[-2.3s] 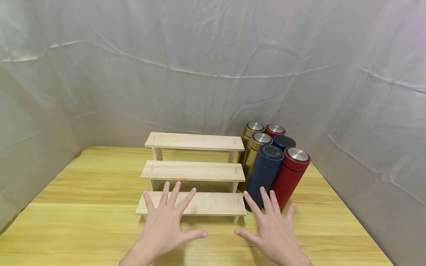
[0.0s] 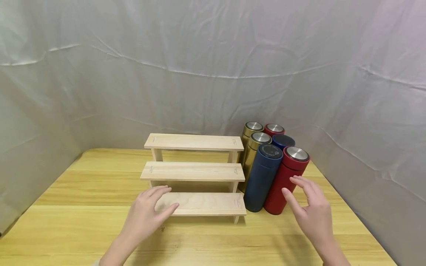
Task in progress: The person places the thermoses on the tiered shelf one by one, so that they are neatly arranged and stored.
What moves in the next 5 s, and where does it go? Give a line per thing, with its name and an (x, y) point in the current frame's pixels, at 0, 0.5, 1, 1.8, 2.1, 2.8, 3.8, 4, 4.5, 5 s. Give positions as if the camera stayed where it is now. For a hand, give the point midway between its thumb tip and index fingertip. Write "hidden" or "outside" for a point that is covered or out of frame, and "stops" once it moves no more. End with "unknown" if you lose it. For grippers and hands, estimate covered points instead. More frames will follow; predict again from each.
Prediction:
left hand: (176, 197) (164, 193) (150, 190) (143, 196) (144, 200) (147, 202) stops
right hand: (288, 184) (309, 176) (314, 171) (308, 172) (304, 171) (296, 171) (304, 167) (306, 167) (308, 166) (299, 161)

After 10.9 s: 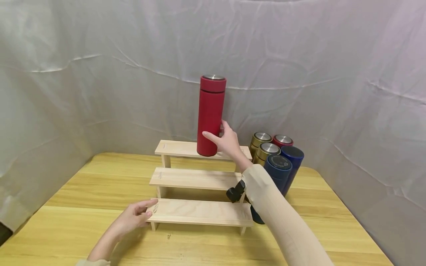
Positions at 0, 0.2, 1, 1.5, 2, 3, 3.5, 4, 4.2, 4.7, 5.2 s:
matte red thermos: (211, 115) (208, 115) (189, 113) stops
right hand: (211, 127) (210, 128) (196, 133) (197, 136) (207, 138) (232, 161) (246, 174) (259, 189) (268, 193) (286, 196) (288, 187)

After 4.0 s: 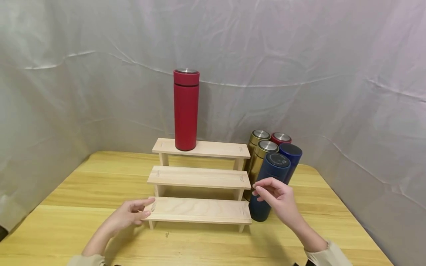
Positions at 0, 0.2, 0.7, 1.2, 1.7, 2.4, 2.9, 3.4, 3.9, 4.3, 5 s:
matte navy blue thermos: (270, 186) (270, 186) (270, 186) (270, 186) (270, 186) (271, 188) (271, 188) (279, 182) (284, 173) (286, 167) (274, 154)
right hand: (257, 187) (266, 191) (285, 194) (287, 185) (278, 182) (272, 183) (273, 184) (278, 178) (283, 169) (285, 162) (274, 149)

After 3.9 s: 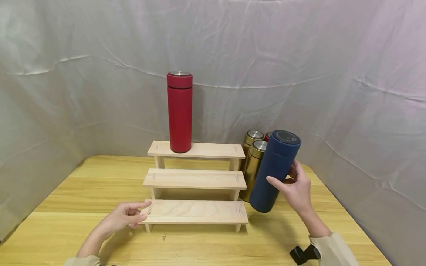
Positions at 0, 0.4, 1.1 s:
matte navy blue thermos: (275, 171) (276, 164) (265, 152)
right hand: (277, 168) (279, 161) (268, 148)

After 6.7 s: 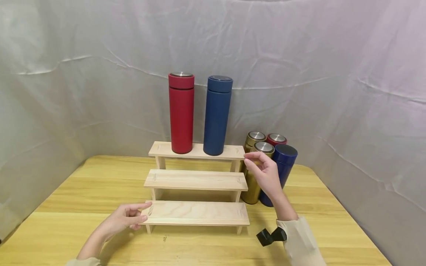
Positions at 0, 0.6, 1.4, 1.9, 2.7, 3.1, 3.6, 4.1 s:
right hand: (246, 158) (263, 168) (290, 163) (293, 163) (284, 169) (282, 170) (283, 170) (288, 168)

